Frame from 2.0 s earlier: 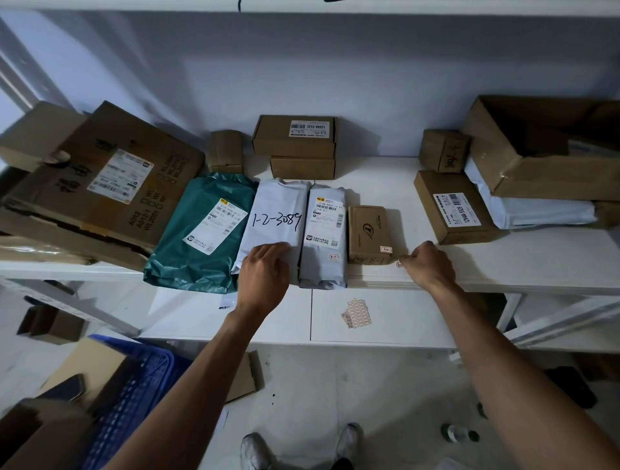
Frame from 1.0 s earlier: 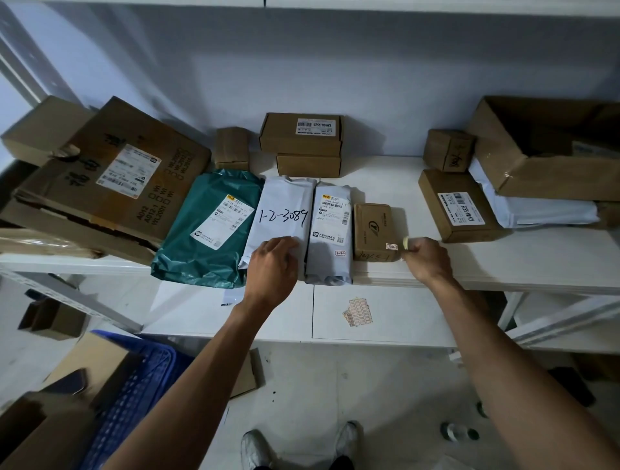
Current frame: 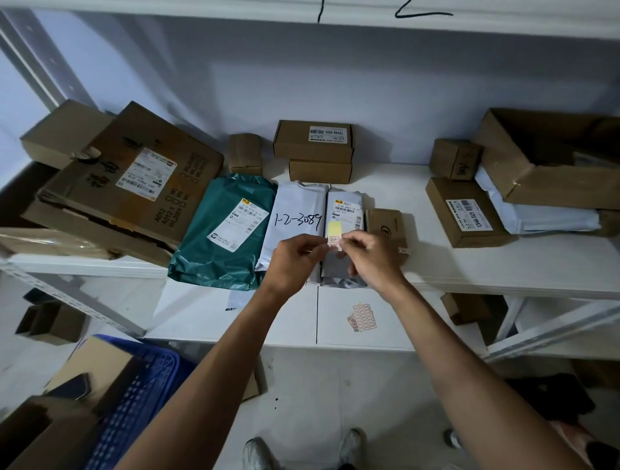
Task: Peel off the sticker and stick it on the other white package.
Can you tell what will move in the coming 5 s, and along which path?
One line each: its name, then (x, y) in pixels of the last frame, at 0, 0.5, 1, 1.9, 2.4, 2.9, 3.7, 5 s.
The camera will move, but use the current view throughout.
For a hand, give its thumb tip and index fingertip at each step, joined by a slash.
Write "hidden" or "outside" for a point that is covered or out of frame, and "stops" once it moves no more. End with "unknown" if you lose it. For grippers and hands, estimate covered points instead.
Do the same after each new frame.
yellow sticker backing strip: (334, 233) (330, 232) (344, 232) (402, 239) (397, 240) (353, 236) hidden (292, 249)
small red-and-white sticker: (334, 245) (322, 240) (335, 243) (392, 246) (389, 248) (348, 248) hidden (285, 260)
small red-and-white sticker: (334, 239) (326, 236) (339, 239) (397, 242) (393, 244) (350, 243) hidden (288, 255)
left hand: (323, 248)/(324, 245) (320, 245)/(321, 244) (333, 245)/(334, 244) (392, 250)/(391, 247) (386, 250)/(387, 250) (341, 251)/(342, 252) (298, 253)/(299, 254) (289, 264)/(290, 263)
right hand: (342, 241)/(338, 245) (329, 242)/(328, 249) (343, 242)/(340, 249) (404, 245)/(403, 251) (403, 244)/(398, 250) (361, 239)/(357, 245) (306, 250)/(307, 247) (298, 254)/(300, 236)

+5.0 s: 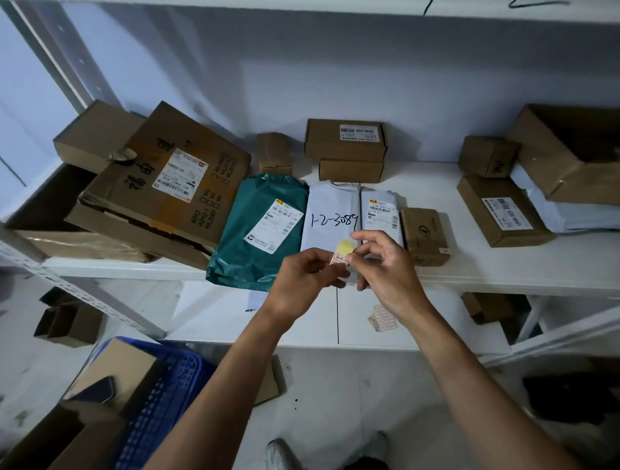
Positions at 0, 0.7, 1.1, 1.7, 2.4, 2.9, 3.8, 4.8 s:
yellow sticker backing strip: (343, 251) (354, 235) (346, 238) (339, 235) (353, 218) (350, 222) hidden (355, 219)
small red-and-white sticker: (336, 262) (338, 241) (339, 230) (344, 224) (339, 229) (343, 230) hidden (341, 223)
small red-and-white sticker: (339, 257) (346, 239) (345, 230) (342, 229) (344, 225) (347, 227) hidden (349, 221)
left hand: (341, 267)/(341, 265) (343, 248)/(344, 249) (346, 236)/(342, 241) (333, 239)/(336, 238) (343, 238)/(341, 240) (337, 232)/(340, 236) (341, 228)/(343, 232) (344, 233)/(344, 225)
right hand: (350, 255)/(350, 237) (357, 240)/(355, 235) (353, 237)/(351, 239) (348, 232)/(352, 231) (348, 227)/(349, 234) (353, 226)/(364, 223) (351, 227)/(351, 227) (351, 223)/(348, 203)

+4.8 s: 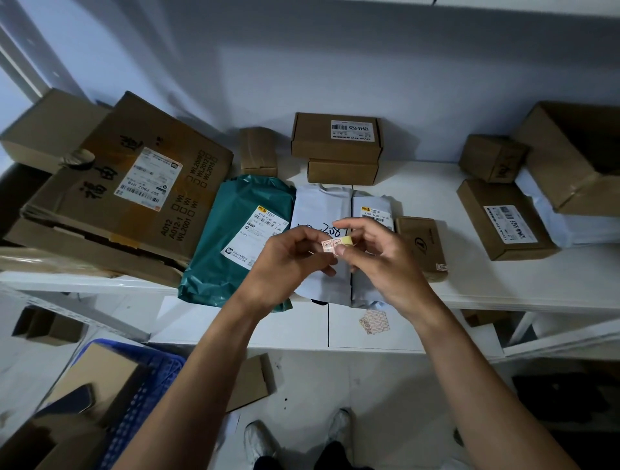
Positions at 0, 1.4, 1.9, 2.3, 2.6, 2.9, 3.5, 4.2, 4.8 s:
yellow sticker backing strip: (342, 242) (339, 253) (337, 255) (337, 257) (343, 257) (348, 256) (360, 255) (431, 255) (432, 250)
small red-and-white sticker: (326, 246) (334, 251) (336, 253) (344, 250) (347, 242) (341, 248) (356, 240) (420, 259) (406, 255)
small red-and-white sticker: (335, 244) hidden hidden (330, 253) hidden hidden hidden hidden (425, 255)
left hand: (330, 258)/(330, 247) (333, 256)/(335, 259) (335, 259)/(337, 261) (332, 258)/(330, 251) (330, 269)/(336, 266) (331, 247)/(344, 257) (346, 246)/(357, 250) (408, 262)/(416, 268) (394, 260)/(403, 266)
right hand: (338, 246)/(334, 224) (347, 253)/(347, 257) (343, 259)/(345, 258) (353, 250)/(351, 250) (357, 244)/(356, 243) (348, 250)/(348, 242) (369, 250)/(366, 264) (426, 270)/(422, 270) (435, 257)/(432, 261)

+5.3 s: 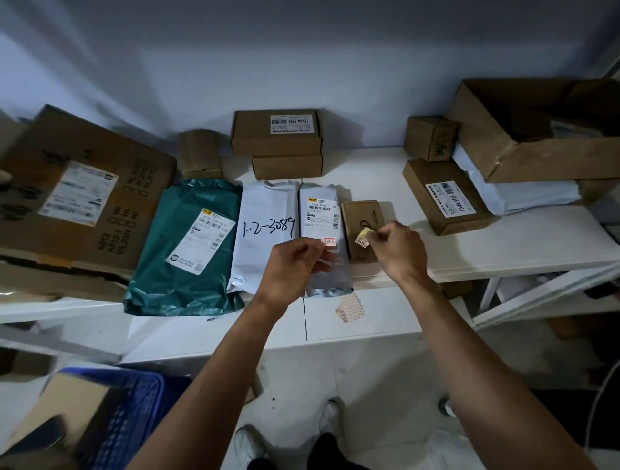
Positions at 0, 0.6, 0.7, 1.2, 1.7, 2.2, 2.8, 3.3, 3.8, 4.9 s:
small red-and-white sticker: (328, 241) (297, 233) (291, 234) (269, 242) (277, 234) (282, 252) (292, 248) (289, 264) stops
left hand: (318, 247)/(326, 251) (284, 240)/(293, 244) (279, 240)/(288, 245) (257, 246)/(268, 250) (249, 235)/(257, 238) (274, 264)/(273, 259) (277, 275)/(270, 255) (275, 258)/(277, 262) (271, 264)/(276, 261) (276, 264)/(264, 262)
right hand: (369, 232)/(377, 235) (305, 231)/(304, 239) (301, 231)/(300, 240) (275, 239)/(275, 244) (285, 235)/(285, 240) (286, 250)/(288, 252) (297, 248)/(299, 252) (297, 262)/(294, 268) (298, 265)/(296, 274) (299, 265)/(296, 277)

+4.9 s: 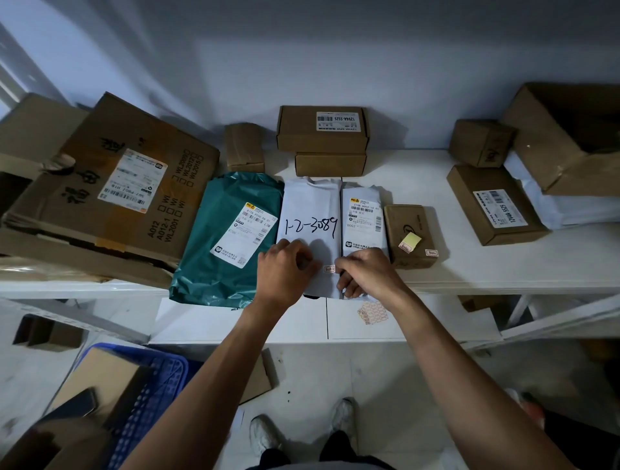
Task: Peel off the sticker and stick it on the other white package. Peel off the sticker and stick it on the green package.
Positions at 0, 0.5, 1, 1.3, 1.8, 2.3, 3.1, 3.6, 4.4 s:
yellow sticker backing strip: (410, 242) (410, 242) (410, 242) (410, 242) (410, 242) (410, 242) (410, 242) (414, 238) (371, 226)
small red-and-white sticker: (406, 247) (406, 247) (406, 247) (406, 247) (406, 247) (406, 247) (406, 247) (393, 243) (370, 235)
left hand: (317, 264)/(306, 260) (322, 260)/(307, 257) (321, 261)/(306, 256) (335, 265)/(305, 261) (320, 263)/(305, 259) (335, 258)/(333, 253) (402, 243)/(398, 239) (415, 246)/(407, 245) (364, 233)/(364, 241)
right hand: (341, 267)/(337, 278) (337, 268)/(338, 278) (337, 266)/(346, 272) (342, 265)/(340, 273) (337, 266)/(342, 270) (349, 265)/(349, 267) (419, 261)/(418, 261) (425, 253)/(421, 246) (378, 235)/(375, 238)

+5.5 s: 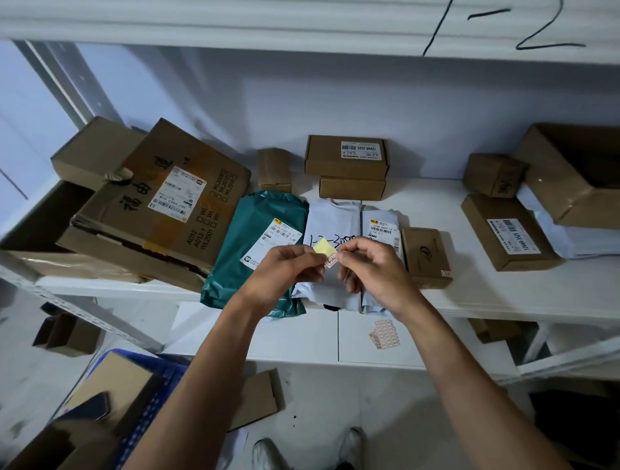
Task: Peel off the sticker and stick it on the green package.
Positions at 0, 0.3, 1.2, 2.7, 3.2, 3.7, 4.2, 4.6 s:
yellow sticker backing strip: (325, 250) (323, 248) (337, 263) (334, 258) (336, 258) (340, 250) (334, 270) (329, 264)
small red-and-white sticker: (331, 260) (332, 259) (335, 253) (337, 253) (340, 254) (348, 249) (349, 243) (344, 248)
left hand: (321, 258)/(324, 266) (323, 255)/(326, 262) (327, 253)/(329, 259) (333, 257)/(330, 257) (335, 253)/(335, 254) (335, 249)/(337, 249) (337, 248)/(349, 267) (332, 250)/(342, 255)
right hand: (339, 253)/(336, 258) (340, 252)/(337, 258) (344, 255)/(342, 256) (341, 253)/(343, 254) (345, 251)/(342, 253) (354, 246)/(350, 247) (350, 246)/(347, 246) (349, 247)/(346, 240)

